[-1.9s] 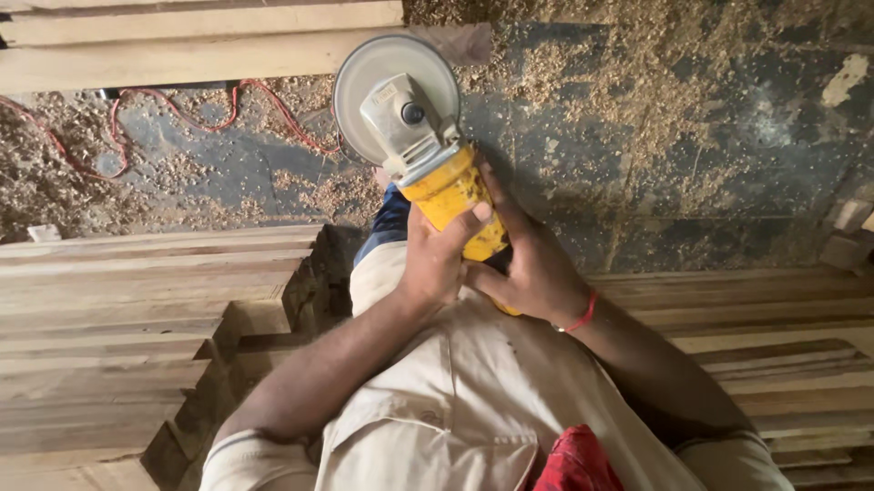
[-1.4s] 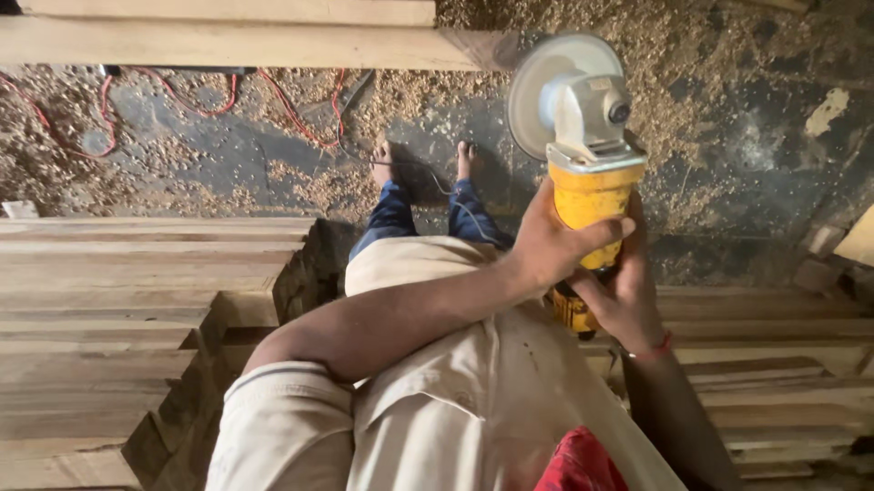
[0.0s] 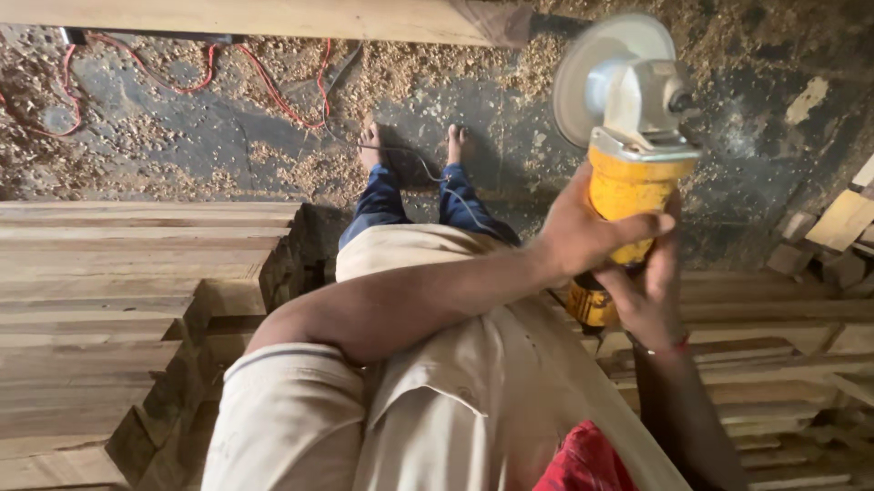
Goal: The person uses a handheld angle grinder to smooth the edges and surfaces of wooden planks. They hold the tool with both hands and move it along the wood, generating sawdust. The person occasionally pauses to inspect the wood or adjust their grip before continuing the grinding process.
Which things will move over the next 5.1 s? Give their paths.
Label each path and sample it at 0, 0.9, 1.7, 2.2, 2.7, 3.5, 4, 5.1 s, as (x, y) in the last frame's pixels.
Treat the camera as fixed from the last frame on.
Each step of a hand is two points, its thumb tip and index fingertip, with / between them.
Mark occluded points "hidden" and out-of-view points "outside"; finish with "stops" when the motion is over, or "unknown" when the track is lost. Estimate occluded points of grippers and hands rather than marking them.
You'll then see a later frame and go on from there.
yellow angle grinder: (634, 170) (357, 163) (576, 158) (338, 150) (122, 184) outside outside (233, 162)
left hand: (657, 223)/(633, 166) (403, 201)/(403, 150) (602, 209)/(585, 153) (384, 195)/(378, 145) (156, 216)/(160, 156) outside outside (276, 204)/(276, 148)
right hand: (590, 258)/(652, 180) (395, 257)/(418, 137) (548, 254)/(605, 162) (392, 251)/(385, 129) (218, 272)/(146, 142) outside outside (289, 267)/(277, 138)

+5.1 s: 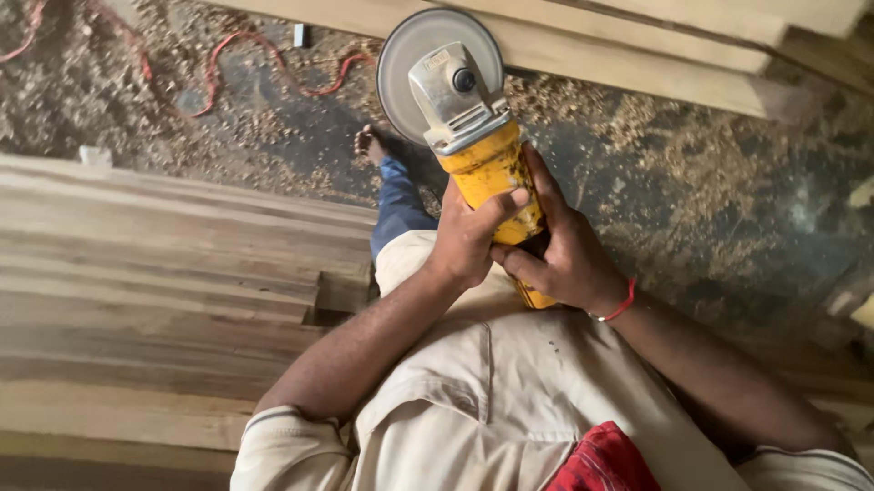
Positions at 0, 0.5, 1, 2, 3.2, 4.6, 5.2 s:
yellow angle grinder: (481, 157) (721, 194) (812, 217) (576, 173) (612, 198) (156, 254) (173, 225)
long notched wooden plank: (533, 27) (533, 27) (533, 27) (533, 27) (533, 27) (514, 17) outside
left hand: (518, 196)/(510, 152) (744, 239)/(732, 201) (827, 258)/(801, 218) (608, 216)/(599, 176) (640, 242)/(630, 195) (180, 268)/(197, 221) (199, 238)/(208, 194)
right hand: (497, 252)/(533, 144) (699, 273)/(758, 199) (777, 284)/(848, 232) (584, 265)/(631, 176) (602, 280)/(653, 195) (564, 33)/outside outside

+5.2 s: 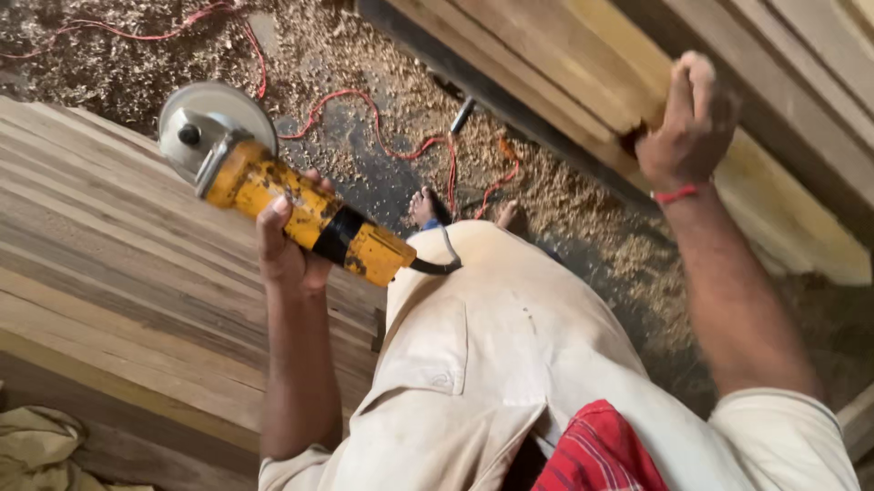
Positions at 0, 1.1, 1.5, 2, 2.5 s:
yellow angle grinder: (259, 184) (314, 188) (315, 192) (346, 197) (497, 263)
long notched wooden plank: (635, 95) (427, 153) stops
left hand: (279, 200)/(294, 169) (342, 213)/(344, 178) (338, 221)/(346, 184) (370, 227)/(384, 198) (524, 299)/(526, 268)
right hand: (676, 93)/(673, 62) (401, 267)/(413, 170) (343, 287)/(361, 185) (369, 297)/(399, 195) (508, 354)/(548, 272)

